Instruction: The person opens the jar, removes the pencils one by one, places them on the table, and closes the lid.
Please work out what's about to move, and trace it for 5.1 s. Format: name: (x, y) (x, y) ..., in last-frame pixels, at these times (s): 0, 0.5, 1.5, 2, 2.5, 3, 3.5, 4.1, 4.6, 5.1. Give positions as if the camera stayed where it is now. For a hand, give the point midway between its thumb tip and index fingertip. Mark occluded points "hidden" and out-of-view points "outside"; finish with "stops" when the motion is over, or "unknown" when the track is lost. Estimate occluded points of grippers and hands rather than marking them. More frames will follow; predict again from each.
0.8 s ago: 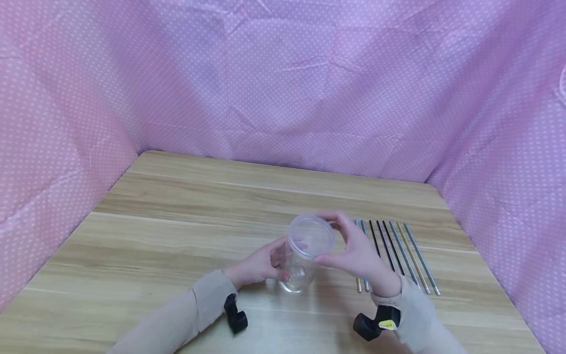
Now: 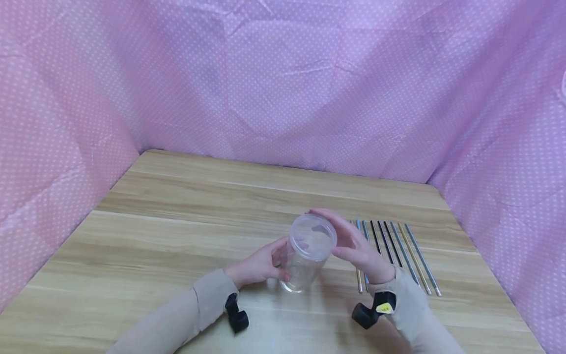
translucent round plastic jar lid: (313, 236) (313, 235) (330, 256) (332, 257) (327, 252) stops
left hand: (297, 258) (296, 257) (306, 276) stops
right hand: (318, 231) (320, 238) (336, 250) (336, 256) (324, 251) (317, 246) (322, 253) (324, 253) (325, 248) (321, 248)

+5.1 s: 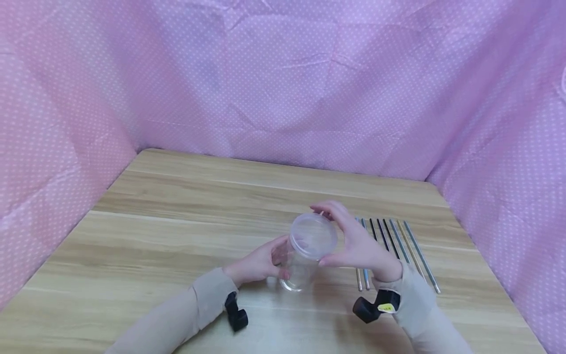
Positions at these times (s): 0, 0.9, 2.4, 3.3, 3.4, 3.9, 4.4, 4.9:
right hand: (310, 234) (311, 237) (324, 229) (319, 241) (320, 244) (323, 227) (320, 234) (319, 239)

